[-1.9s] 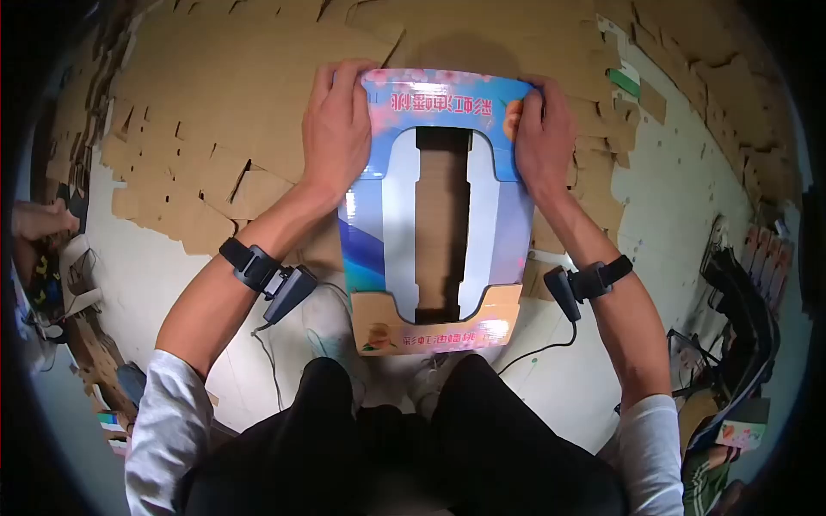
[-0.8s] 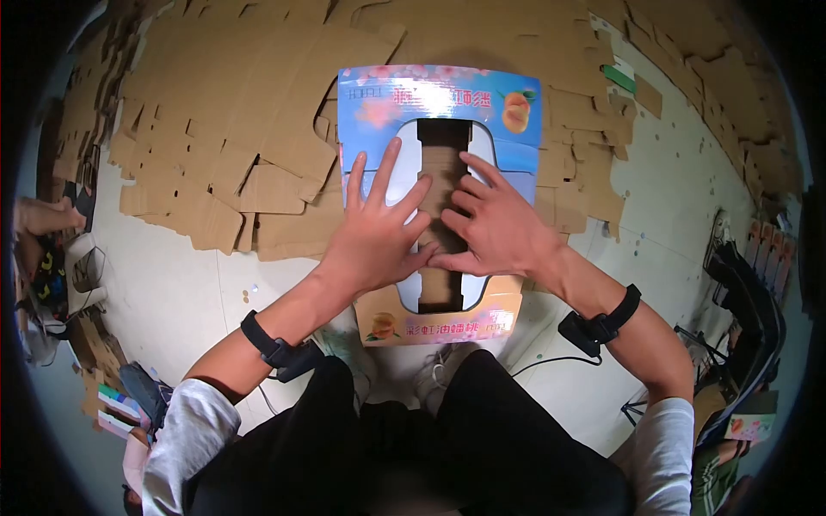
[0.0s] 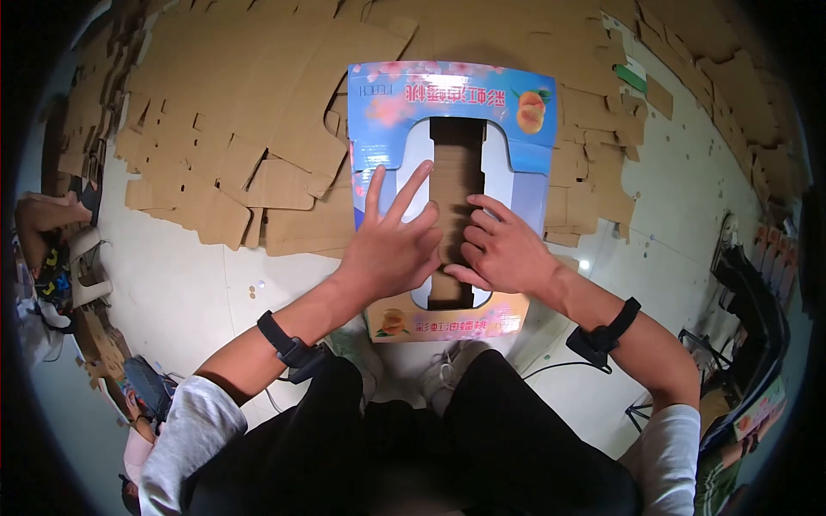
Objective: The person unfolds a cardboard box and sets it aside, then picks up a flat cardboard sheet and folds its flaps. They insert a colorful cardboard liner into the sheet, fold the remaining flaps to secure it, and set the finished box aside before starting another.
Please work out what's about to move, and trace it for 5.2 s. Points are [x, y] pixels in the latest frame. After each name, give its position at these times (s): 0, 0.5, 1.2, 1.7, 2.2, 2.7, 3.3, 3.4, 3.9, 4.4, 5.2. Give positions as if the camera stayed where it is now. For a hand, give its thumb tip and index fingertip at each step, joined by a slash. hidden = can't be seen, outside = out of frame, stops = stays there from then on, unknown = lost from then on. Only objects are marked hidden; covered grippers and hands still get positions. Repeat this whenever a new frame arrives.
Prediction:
colorful cardboard peach box: [450, 200] [520, 190] [646, 285] [671, 288] stops
colorful cardboard peach box: [265, 85] [265, 85] [260, 77] [336, 125] [412, 180] [451, 174] [449, 85] [448, 85] [445, 98] [433, 168] [440, 175]
left hand: [428, 248]/[419, 242] [386, 215]/[406, 186] [316, 174]/[330, 125] [442, 289]/[467, 268] [316, 251]/[284, 270] [296, 250]/[303, 268] [298, 168]/[307, 145] [322, 218]/[329, 183] [317, 232]/[335, 196] [331, 301]/[354, 253] [321, 290]/[361, 253]
right hand: [451, 269]/[478, 253] [527, 235]/[549, 236] [666, 271]/[653, 281] [687, 182]/[688, 178] [598, 134]/[609, 126] [664, 151]/[649, 170] [596, 190]/[598, 189] [577, 203]/[581, 206] [532, 225]/[526, 228] [496, 309]/[493, 320] [571, 320]/[558, 289]

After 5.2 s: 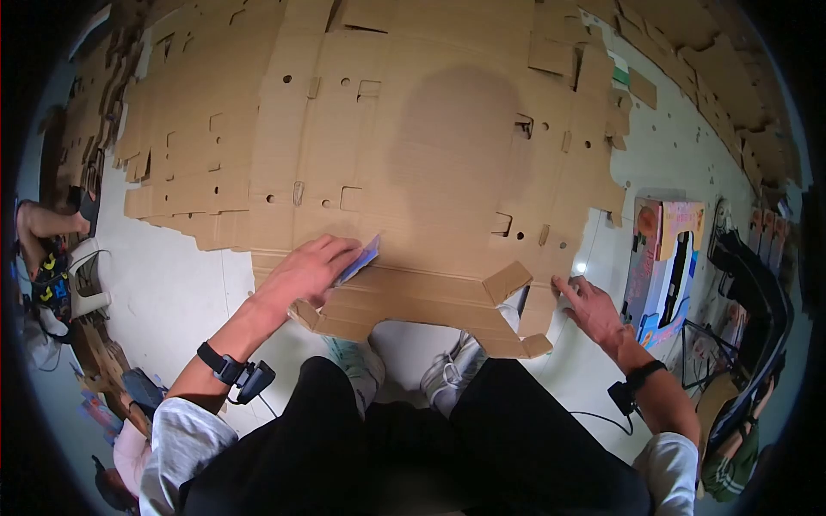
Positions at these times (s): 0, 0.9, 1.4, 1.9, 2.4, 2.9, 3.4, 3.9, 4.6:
colorful cardboard peach box: [432, 168] [437, 167] [432, 166] [411, 158] [414, 156] [417, 152] [419, 155] [437, 154] [462, 161]
left hand: [320, 288]/[359, 248] [331, 279]/[364, 254] [338, 277]/[363, 255] [340, 281]/[354, 250] [277, 264]/[286, 255] [302, 301]/[313, 241] [285, 268]/[283, 241] [347, 290]/[356, 278] [398, 273]/[426, 260]
right hand: [571, 311]/[556, 280] [568, 272]/[569, 255] [529, 260]/[546, 265] [495, 273]/[474, 242] [499, 263]/[524, 179] stops

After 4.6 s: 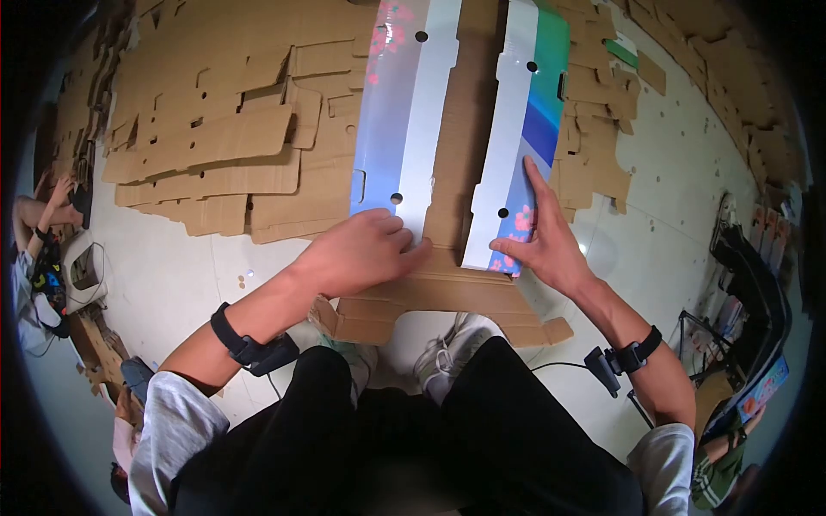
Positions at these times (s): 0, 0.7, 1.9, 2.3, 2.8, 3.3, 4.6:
left hand: [391, 258]/[421, 244] [344, 269]/[391, 252] [358, 280]/[396, 254] [376, 248]/[359, 189] [372, 238]/[335, 159] [361, 203]/[349, 178] [368, 200]/[360, 165]
right hand: [500, 246]/[529, 161] [496, 246]/[527, 160] [496, 245]/[527, 162] [540, 210]/[532, 179] [542, 224]/[541, 209] [537, 221]/[541, 203] [533, 213]/[540, 184]

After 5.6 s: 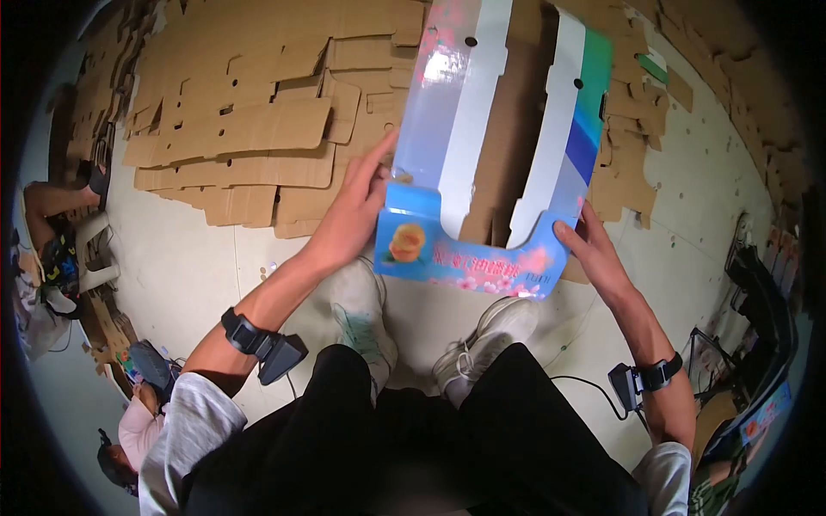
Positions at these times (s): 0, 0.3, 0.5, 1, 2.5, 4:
colorful cardboard peach box: [501, 144] [513, 175] [513, 173] [511, 172] [500, 208] [523, 228]
left hand: [390, 185]/[399, 138] [388, 256]/[429, 222] [398, 256]/[425, 231] [405, 253]/[416, 229] [498, 101]/[486, 48] [447, 60]/[453, 69]
right hand: [554, 221]/[560, 194] [555, 258]/[563, 225] [555, 259]/[562, 224] [551, 260]/[558, 222] [550, 97]/[558, 72] [638, 107]/[603, 103]

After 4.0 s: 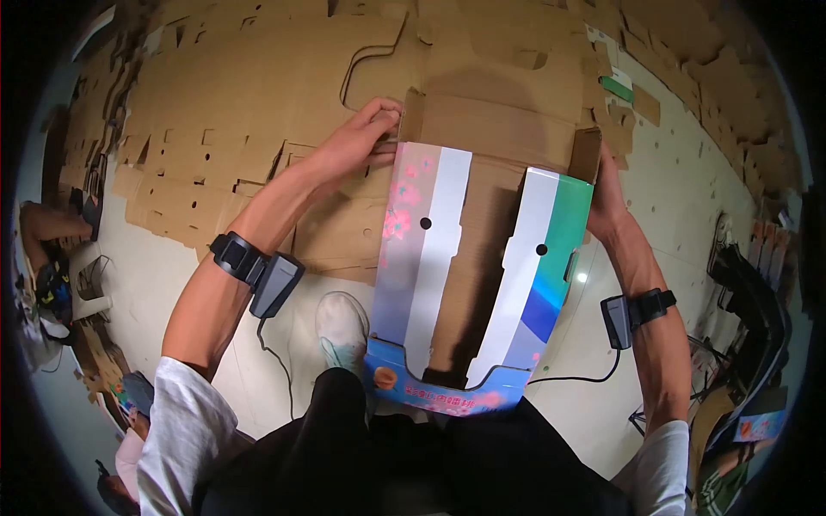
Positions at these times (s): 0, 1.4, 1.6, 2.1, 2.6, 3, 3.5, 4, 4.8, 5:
colorful cardboard peach box: [478, 264] [445, 296] [446, 290] [437, 282] [437, 284] [434, 281] [440, 278] [437, 269] [430, 272] [430, 278]
left hand: [396, 113]/[405, 119] [383, 146]/[399, 139] [379, 141]/[395, 141] [379, 137]/[395, 139] [377, 134]/[395, 139] [376, 135]/[395, 141] [378, 135]/[397, 142] [380, 137]/[395, 142] [379, 139]/[381, 124] [359, 160]/[368, 147]
right hand: [590, 133]/[555, 134] [541, 154]/[525, 141] [540, 152]/[523, 141] [548, 142]/[535, 131] [548, 173]/[544, 199] [546, 165]/[547, 210] [548, 170]/[540, 211] [550, 173]/[540, 210] [544, 180]/[534, 189] [536, 191]/[527, 187]

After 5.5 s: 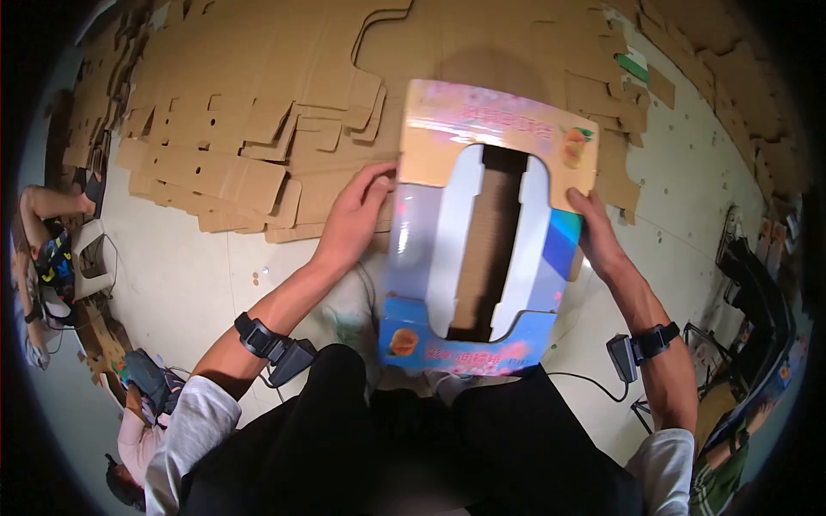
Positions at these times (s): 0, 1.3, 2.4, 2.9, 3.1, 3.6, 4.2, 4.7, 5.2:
colorful cardboard peach box: [488, 236] [699, 295] stops
flat cardboard box blank: [276, 62] [274, 48] [517, 116] [474, 92] [476, 93] [476, 97] [478, 103] [483, 94] [474, 150]
left hand: [384, 180]/[395, 168] [340, 111]/[363, 57] [362, 271]/[422, 283] [351, 303]/[389, 305] [359, 317]/[396, 304] [340, 224]/[339, 177] [350, 239]/[400, 228] [359, 242]/[407, 201] [367, 277]/[393, 260]
right hand: [573, 187]/[566, 175] [559, 246]/[552, 250] [650, 199]/[651, 188] [609, 161]/[615, 152] [602, 215]/[613, 209] [531, 268]/[549, 241] [534, 265]/[538, 252] [558, 239]/[562, 218] [520, 291]/[522, 268]

